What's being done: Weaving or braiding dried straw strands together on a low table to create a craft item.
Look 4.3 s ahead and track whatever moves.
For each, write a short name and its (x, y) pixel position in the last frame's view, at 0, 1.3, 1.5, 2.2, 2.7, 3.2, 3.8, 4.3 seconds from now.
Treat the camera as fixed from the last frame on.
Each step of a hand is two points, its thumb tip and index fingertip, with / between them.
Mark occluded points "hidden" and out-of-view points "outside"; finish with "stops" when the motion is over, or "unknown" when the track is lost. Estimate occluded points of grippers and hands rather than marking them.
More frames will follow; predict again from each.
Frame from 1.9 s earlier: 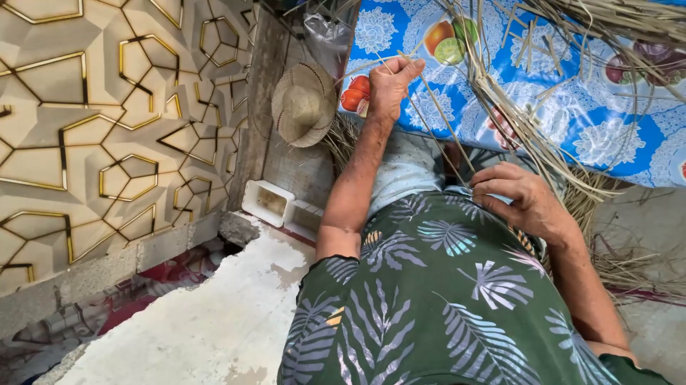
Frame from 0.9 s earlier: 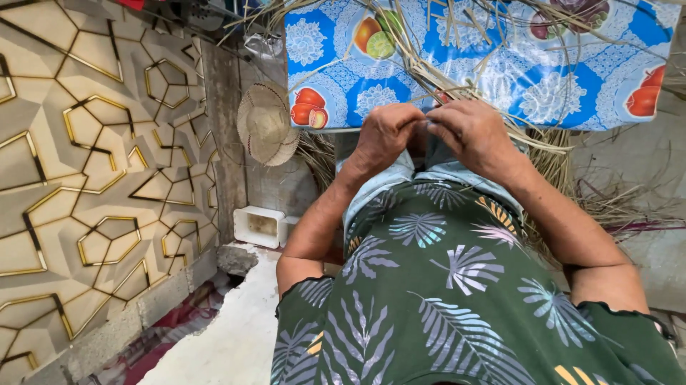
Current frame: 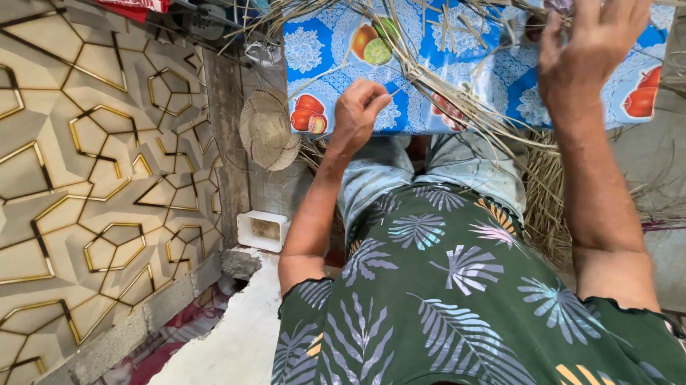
partly braided straw bundle: (416, 73) (406, 77) (398, 74) (398, 78) (394, 75) stops
left hand: (390, 95)/(386, 102) (402, 79)/(402, 79) (397, 82)/(396, 80) (396, 81)/(395, 82) (392, 78)/(393, 82) (390, 77)/(391, 77) (389, 75)/(390, 78) (383, 77)/(388, 76)
right hand: (555, 7)/outside (407, 82)/(408, 79) (396, 76)/(396, 76) (393, 67)/(395, 71) (392, 75)/(394, 75) (392, 70)/(394, 71) (385, 67)/(387, 70) (393, 89)/(392, 92)

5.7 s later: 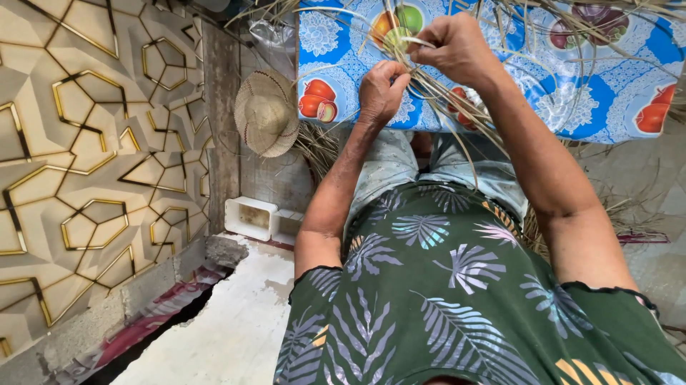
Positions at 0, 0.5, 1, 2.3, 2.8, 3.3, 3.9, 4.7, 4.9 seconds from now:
right hand: (408, 54)/(413, 55) (412, 64)/(409, 67) (417, 61)/(415, 63) (411, 71)/(419, 75) (410, 78)/(410, 87) (413, 58)/(405, 67) (416, 81)/(412, 87) (404, 59)/(397, 46) (405, 50)/(417, 59)

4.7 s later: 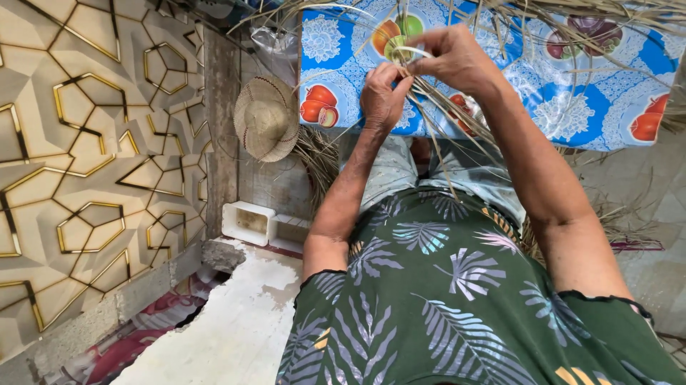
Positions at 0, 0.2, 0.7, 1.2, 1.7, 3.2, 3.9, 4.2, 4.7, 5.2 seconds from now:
left hand: (411, 78)/(405, 82) (409, 75)/(404, 74) (405, 75)/(396, 84) (408, 71)/(399, 81) (405, 68)/(403, 76) (407, 68)/(401, 76) (412, 71)/(408, 78) (411, 75)/(409, 78) (393, 55)/(390, 69) (385, 72)/(368, 89)
right hand: (406, 66)/(398, 54) (406, 58)/(417, 67) (404, 63)/(405, 63) (400, 64)/(405, 68) (417, 64)/(419, 66) (417, 54)/(422, 58) (440, 79)/(436, 79) (413, 206)/(409, 205) (417, 112)/(419, 94) (423, 102)/(418, 90)

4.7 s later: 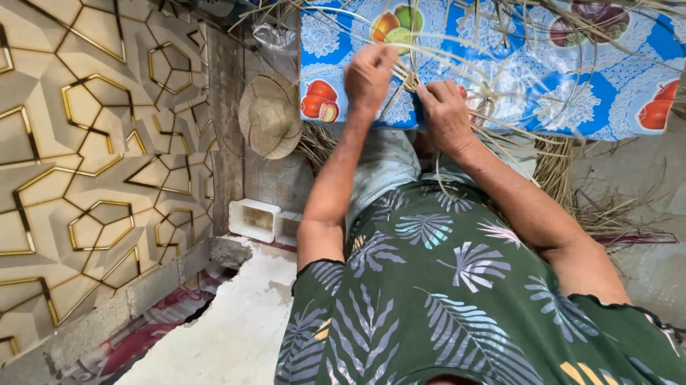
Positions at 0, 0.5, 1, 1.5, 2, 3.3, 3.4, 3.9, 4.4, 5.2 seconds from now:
partly braided straw bundle: (412, 82) (412, 77) (414, 78) (414, 77) (413, 86) (413, 93) (410, 95) (409, 97) (408, 98) (404, 102)
left hand: (392, 47)/(389, 62) (383, 65)/(367, 82) (405, 75)/(393, 75) (411, 78)/(405, 84) (406, 84)/(404, 88) (391, 78)/(397, 78) (382, 77)/(394, 70) (401, 88)/(386, 60) (400, 86)/(387, 61) (397, 78)/(396, 66)
right hand: (417, 105)/(419, 86) (423, 95)/(417, 83) (424, 91)/(422, 84) (422, 95)/(421, 81) (414, 117)/(430, 69) (425, 109)/(420, 108) (424, 112)/(426, 123) stops

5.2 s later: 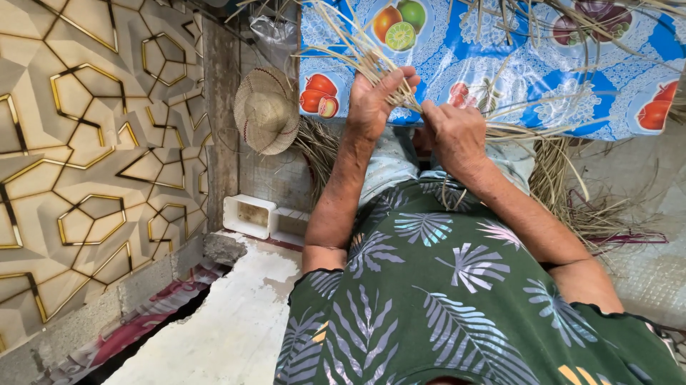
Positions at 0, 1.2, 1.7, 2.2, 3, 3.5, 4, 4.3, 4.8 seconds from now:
partly braided straw bundle: (406, 97) (410, 96) (412, 96) (415, 101) (418, 72) (411, 72) stops
left hand: (400, 73)/(398, 61) (396, 93)/(388, 52) (405, 91)/(383, 46) (369, 7)/(375, 30) (408, 71)/(409, 62) (408, 62)/(404, 64) (413, 58)/(403, 66) (399, 41)/(398, 69) (414, 55)/(405, 62)
right hand: (425, 113)/(428, 115) (419, 108)/(413, 125) (418, 110)/(414, 125) (427, 112)/(421, 115) (422, 85)/(426, 97) (414, 88)/(425, 105) (413, 87)/(416, 105) stops

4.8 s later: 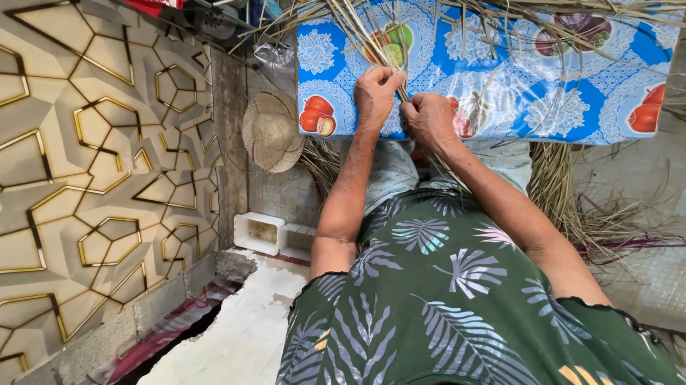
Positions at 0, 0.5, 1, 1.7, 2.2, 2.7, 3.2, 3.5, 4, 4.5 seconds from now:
partly braided straw bundle: (401, 91) (397, 92) (399, 93) (423, 103) (441, 89) stops
single dried straw strand: hidden hidden hidden hidden hidden hidden hidden hidden outside (496, 10)
left hand: (403, 74)/(395, 81) (388, 80)/(386, 82) (388, 81)/(389, 77) (415, 81)/(400, 86) (395, 77)/(384, 81) (382, 93)/(380, 95) (463, 132)/(461, 130) (453, 133)/(448, 146) (457, 71)/(456, 56) (463, 13)/outside
right hand: (405, 104)/(406, 120) (394, 101)/(389, 114) (396, 103)/(394, 115) (441, 148)/(446, 153) (509, 82)/(509, 84) (507, 74)/(516, 81) (464, 118)/(468, 120) (567, 69)/(561, 77) outside (510, 17)/(507, 16)

